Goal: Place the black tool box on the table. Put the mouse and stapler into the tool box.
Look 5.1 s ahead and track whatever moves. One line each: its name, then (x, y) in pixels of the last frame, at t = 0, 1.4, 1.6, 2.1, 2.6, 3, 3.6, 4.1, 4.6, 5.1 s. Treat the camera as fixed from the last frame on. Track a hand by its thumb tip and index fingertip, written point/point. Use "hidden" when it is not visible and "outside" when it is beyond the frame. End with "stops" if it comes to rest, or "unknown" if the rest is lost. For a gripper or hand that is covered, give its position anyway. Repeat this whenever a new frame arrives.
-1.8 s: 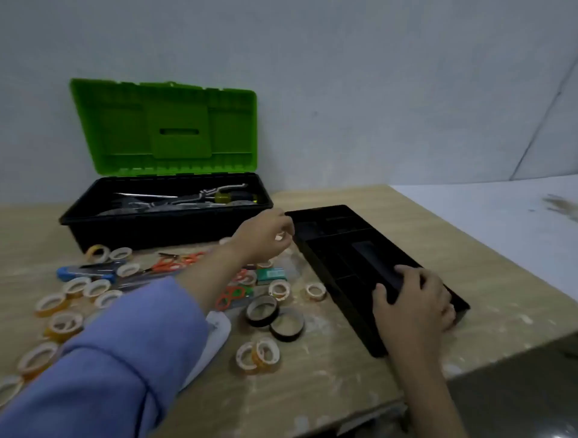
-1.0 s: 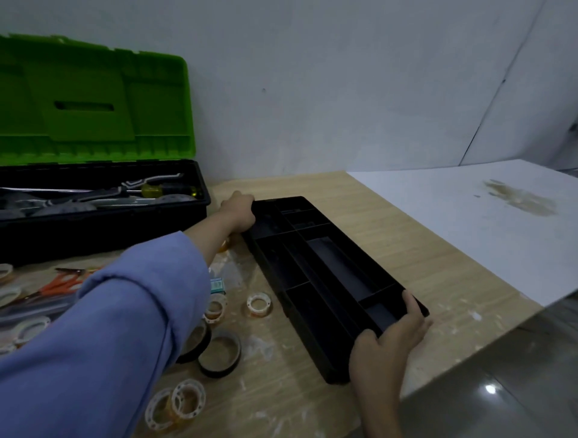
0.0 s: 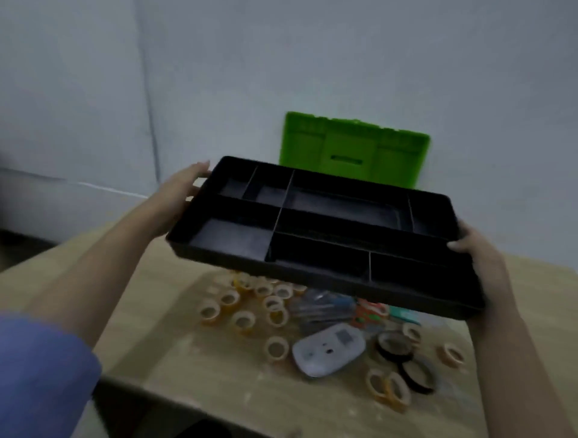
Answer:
black compartment tray: (325, 235) (146, 303) (149, 303) (143, 295) (154, 299) stops
pale blue computer mouse: (329, 349) (329, 349) (329, 349) (329, 349) (324, 350) (237, 281) (137, 336) (137, 346) (123, 345) (125, 341)
left hand: (211, 163)/(224, 181) outside/(24, 294) (22, 302)/(41, 296) (99, 255)/(97, 258) (108, 261)/(113, 259) (99, 264)/(113, 252) (97, 269)/(103, 255) (97, 269)/(102, 257) (95, 271)/(100, 260) (100, 273)/(105, 259)
right hand: (445, 247)/(436, 210) (208, 220)/(212, 222) (214, 216)/(218, 216) (290, 337)/(279, 320) (318, 373)/(297, 335) (216, 279)/(210, 238) (143, 334)/(113, 311) (153, 331)/(96, 314) (134, 333)/(101, 321) (255, 268)/(258, 268)

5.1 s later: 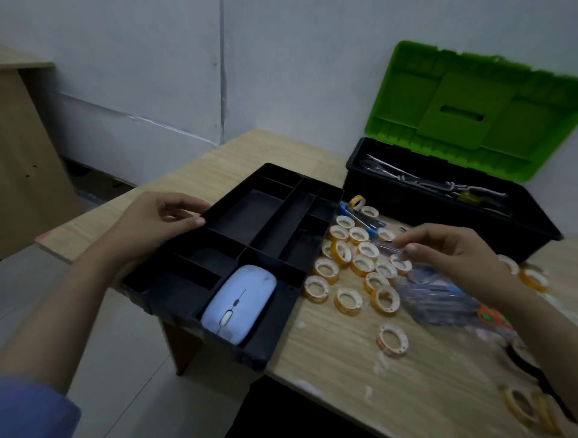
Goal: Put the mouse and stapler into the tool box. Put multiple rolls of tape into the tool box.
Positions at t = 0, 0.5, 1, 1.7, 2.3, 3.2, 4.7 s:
blue stapler: (359, 219) (359, 219) (365, 211) (318, 234) (266, 328) (278, 323) (278, 323)
left hand: (206, 222)/(210, 207) (334, 212)/(346, 206) (351, 208)/(361, 201) (318, 259)/(317, 236) (207, 237)/(203, 212) (202, 238)/(198, 216) (162, 240)/(179, 245)
right hand: (410, 250)/(391, 244) (376, 224)/(376, 216) (367, 224)/(370, 207) (329, 224)/(306, 188) (269, 327)/(242, 312) (288, 266)/(283, 268) (347, 257)/(347, 254)

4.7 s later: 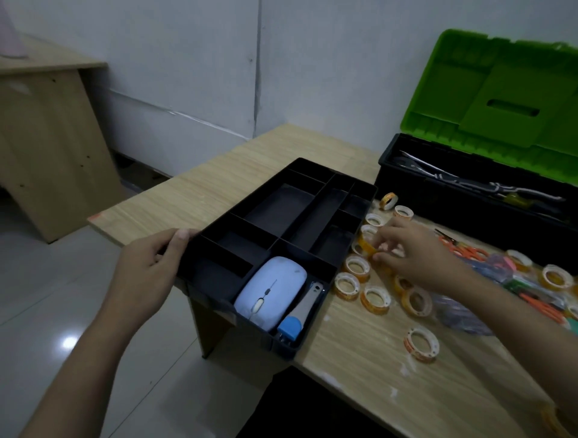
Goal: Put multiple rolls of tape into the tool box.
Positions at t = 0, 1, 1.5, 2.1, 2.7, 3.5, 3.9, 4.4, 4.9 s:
small yellow tape roll: (368, 240) (190, 270) (194, 273) stops
small yellow tape roll: (392, 266) (392, 266) (392, 266) (392, 266) (388, 266) (220, 280) (218, 284) (222, 286) (222, 286)
left hand: (193, 225)/(209, 231) (201, 293)/(200, 228) (194, 296)/(190, 272) (198, 296)/(191, 274) (202, 294)/(198, 265) (200, 291)/(203, 264) (200, 292)/(208, 261) (213, 263)/(228, 243) (402, 259)/(398, 256)
right hand: (372, 254)/(372, 251) (196, 269)/(189, 275) (312, 239)/(313, 243) (386, 267)/(369, 267) (370, 273)/(367, 264) (227, 275)/(218, 277) (238, 267)/(210, 286) (324, 262)/(304, 263) (567, 417)/(517, 383)

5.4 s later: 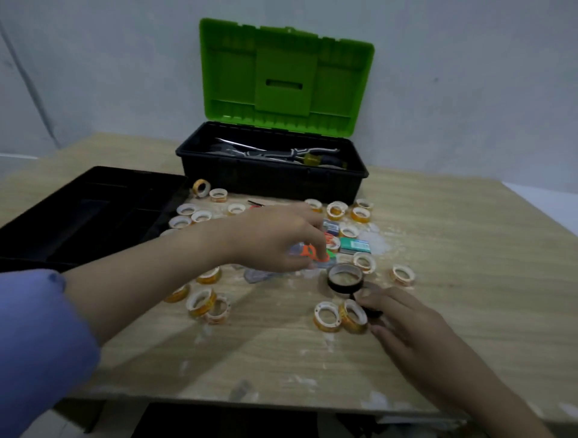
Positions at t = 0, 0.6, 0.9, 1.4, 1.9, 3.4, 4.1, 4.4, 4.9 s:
black tape roll: (368, 303) (381, 308) (391, 289) (202, 218) outside (12, 250) outside outside outside
black tape roll: (345, 278) (353, 284) (350, 266) (90, 166) outside outside hidden hidden hidden
left hand: (319, 263)/(326, 258) (348, 297)/(348, 290) (345, 272)/(340, 267) (98, 179)/(95, 179) outside outside/(2, 272) outside outside outside
right hand: (369, 330)/(349, 303) (383, 327)/(366, 311) (399, 293)/(374, 285) (215, 226)/(202, 221) outside outside outside outside outside

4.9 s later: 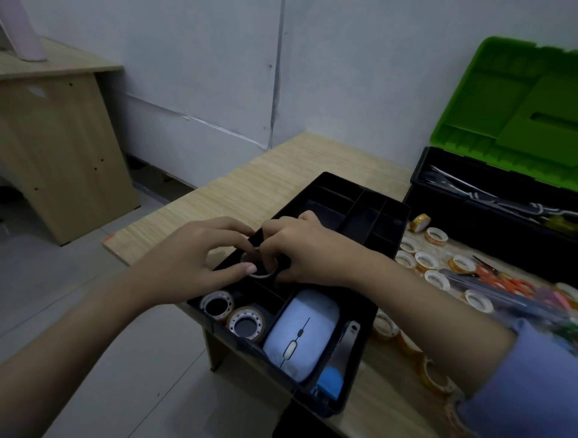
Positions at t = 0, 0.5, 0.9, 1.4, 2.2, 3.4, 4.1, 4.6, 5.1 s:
black compartment tray: (309, 278) (315, 280) (332, 291) stops
black tape roll: (259, 264) (282, 286) stops
small yellow tape roll: (384, 325) (384, 325) (426, 331) (337, 289) (250, 336) (253, 344) (250, 341) stops
small yellow tape roll: (440, 387) (440, 387) (440, 387) (440, 387) hidden (344, 332) (288, 360) stops
small tape roll with orange print: (475, 433) (475, 433) (475, 433) (475, 433) (475, 433) (475, 433) (475, 433) (475, 433) outside
left hand: (256, 266)/(256, 257) (261, 266)/(264, 261) (265, 283)/(279, 275) (312, 301)/(313, 298) (240, 280)/(268, 272) (245, 348)/(248, 347) (258, 363)/(246, 352) (284, 357)/(280, 340) (483, 382)/(496, 365)
right hand: (273, 272)/(268, 267) (401, 318)/(401, 315) (421, 336)/(434, 326) (331, 301)/(324, 284) (251, 351)/(235, 326) (337, 361)/(329, 314) (281, 351)/(266, 347) (439, 399)/(430, 381) outside/(466, 437)

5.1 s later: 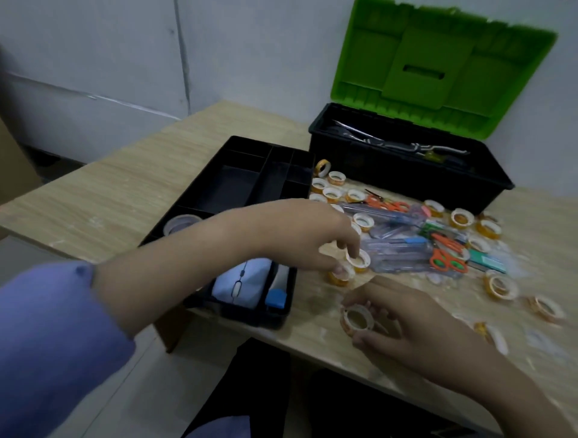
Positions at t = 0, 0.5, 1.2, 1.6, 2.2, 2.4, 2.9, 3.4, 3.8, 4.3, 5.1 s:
small tape roll with orange print: (358, 320) (393, 296) (205, 242) (199, 265) (203, 258) (204, 255) (206, 259) stops
small yellow tape roll: (340, 273) (351, 258) (143, 227) (149, 215) (169, 238) (178, 248) (168, 251) stops
small yellow tape roll: (358, 260) (358, 260) (358, 260) (358, 260) (358, 260) (358, 260) (358, 260) (358, 263) (375, 267) (294, 214) (223, 243)
small yellow tape roll: hidden hidden hidden hidden hidden hidden hidden (314, 213) (333, 231) (258, 159) (165, 206)
left hand: (348, 265)/(361, 254) (354, 269)/(366, 245) (145, 244)/(170, 217) (149, 235)/(168, 207) (179, 243)/(189, 230) (176, 250)/(184, 236) (158, 247)/(166, 245) (304, 212)/(309, 211) (334, 240)/(333, 231) (265, 178)/(257, 168) (176, 217)/(188, 190)
right hand: (346, 335)/(337, 306) (393, 315)/(376, 279) (211, 245)/(165, 236) (206, 254)/(176, 258) (195, 256)/(185, 257) (198, 255)/(189, 254) (279, 217)/(270, 219) (352, 278)/(357, 269) (374, 282)/(379, 277) (284, 229)/(287, 199) (213, 237)/(210, 233)

